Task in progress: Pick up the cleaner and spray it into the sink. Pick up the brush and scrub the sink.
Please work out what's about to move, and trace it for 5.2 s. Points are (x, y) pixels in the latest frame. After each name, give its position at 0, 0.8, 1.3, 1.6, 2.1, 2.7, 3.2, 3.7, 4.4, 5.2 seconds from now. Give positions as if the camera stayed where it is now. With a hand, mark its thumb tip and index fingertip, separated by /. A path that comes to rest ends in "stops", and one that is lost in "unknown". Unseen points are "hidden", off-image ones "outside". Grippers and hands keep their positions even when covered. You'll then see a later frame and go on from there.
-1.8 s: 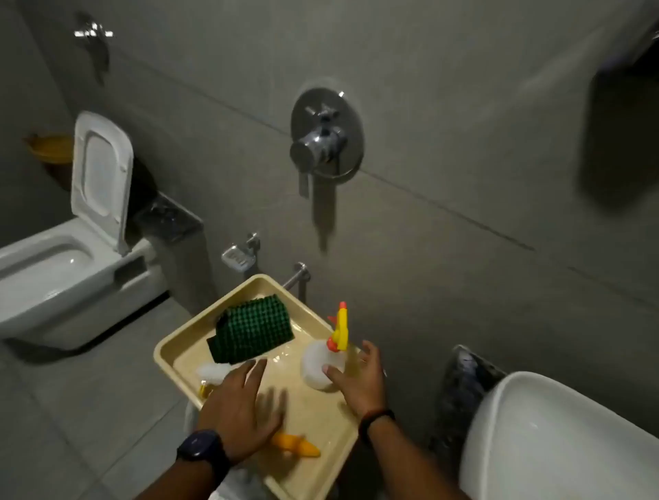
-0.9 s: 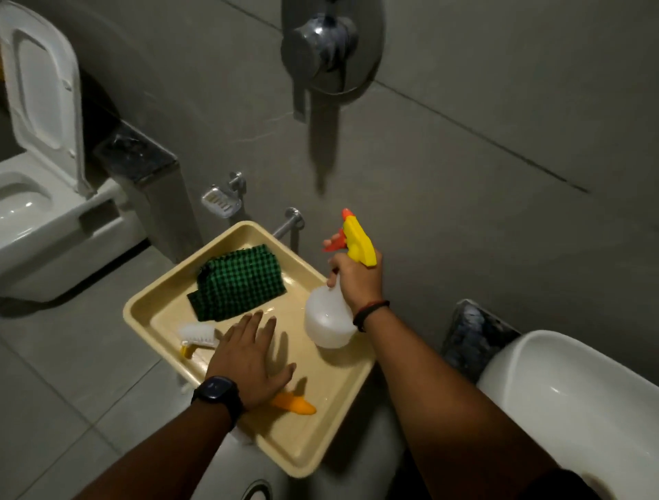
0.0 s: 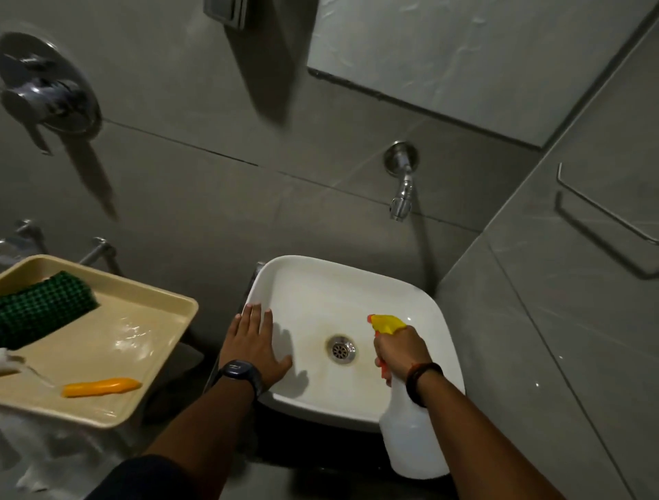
spray bottle with yellow trigger head: (409, 407) (437, 425) (429, 441) (388, 401) (145, 296) (97, 305) (107, 309) stops
white scrub brush with orange handle: (58, 388) (58, 388) (58, 388) (58, 388) (58, 388) (58, 388) (58, 388) (57, 377) (231, 277) (376, 337)
left hand: (293, 349)/(268, 303) (299, 353)/(283, 303) (297, 353)/(282, 305) (292, 350)/(275, 307) (94, 348)/(57, 324) (33, 359)/outside (31, 360)/outside (22, 366)/outside (202, 322)/(175, 295) (296, 351)/(270, 306)
right hand: (384, 340)/(367, 317) (405, 351)/(395, 343) (395, 369)/(378, 349) (356, 332)/(343, 310) (134, 245)/(117, 225) (82, 262)/(101, 248) (85, 315)/(115, 297) (78, 381)/(79, 369) (245, 306)/(260, 314) (372, 338)/(384, 347)

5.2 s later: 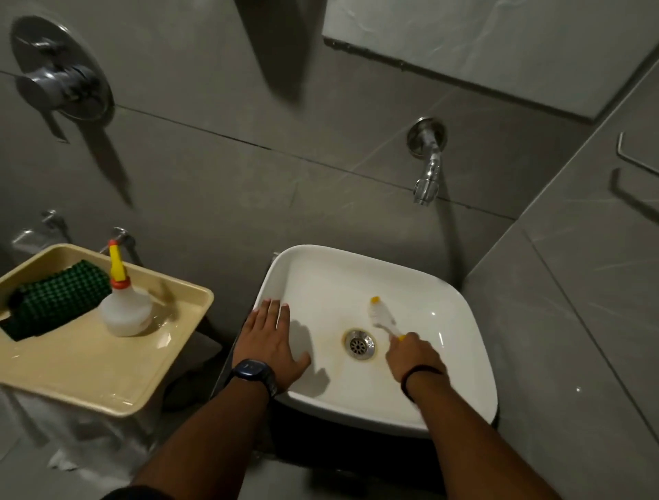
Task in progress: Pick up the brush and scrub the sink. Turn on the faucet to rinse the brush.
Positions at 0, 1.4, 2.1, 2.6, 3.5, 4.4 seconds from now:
white scrub brush with orange handle: (396, 333) (360, 338) (347, 353) (378, 371) (360, 348) (445, 302)
left hand: (311, 345)/(284, 297) (313, 348)/(284, 295) (312, 349)/(283, 295) (312, 348)/(283, 295) (310, 347)/(282, 295) (419, 177)/(433, 194)
right hand: (392, 334)/(406, 344) (352, 336)/(364, 347) (344, 352)/(361, 361) (376, 365)/(395, 373) (352, 345)/(361, 348) (448, 312)/(458, 336)

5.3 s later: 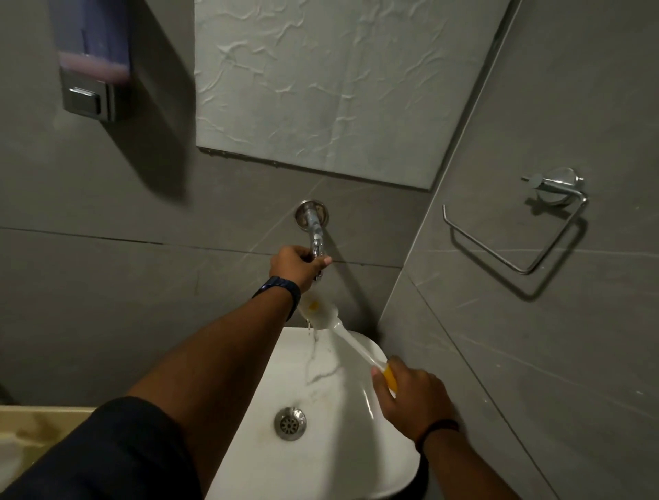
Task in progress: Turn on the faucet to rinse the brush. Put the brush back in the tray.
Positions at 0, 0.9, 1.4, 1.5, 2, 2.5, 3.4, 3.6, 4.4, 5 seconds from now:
white scrub brush with orange handle: (366, 356) (364, 352) (367, 345) (364, 342) (358, 349) (358, 367) (361, 363) (356, 369) (189, 380) outside
left hand: (331, 257)/(321, 260) (331, 257)/(320, 263) (332, 257)/(321, 264) (331, 257)/(321, 263) (332, 257)/(321, 264) (336, 260)/(313, 261) (327, 262)/(316, 268) (326, 263)/(317, 268) (85, 378)/(52, 368) outside
right hand: (374, 376)/(391, 388) (372, 371)/(393, 377) (371, 343)/(392, 369) (365, 348)/(384, 371) (361, 360)/(382, 376) (358, 377)/(372, 372) (359, 377)/(371, 375) (355, 383)/(368, 384) (205, 408)/(223, 409) outside

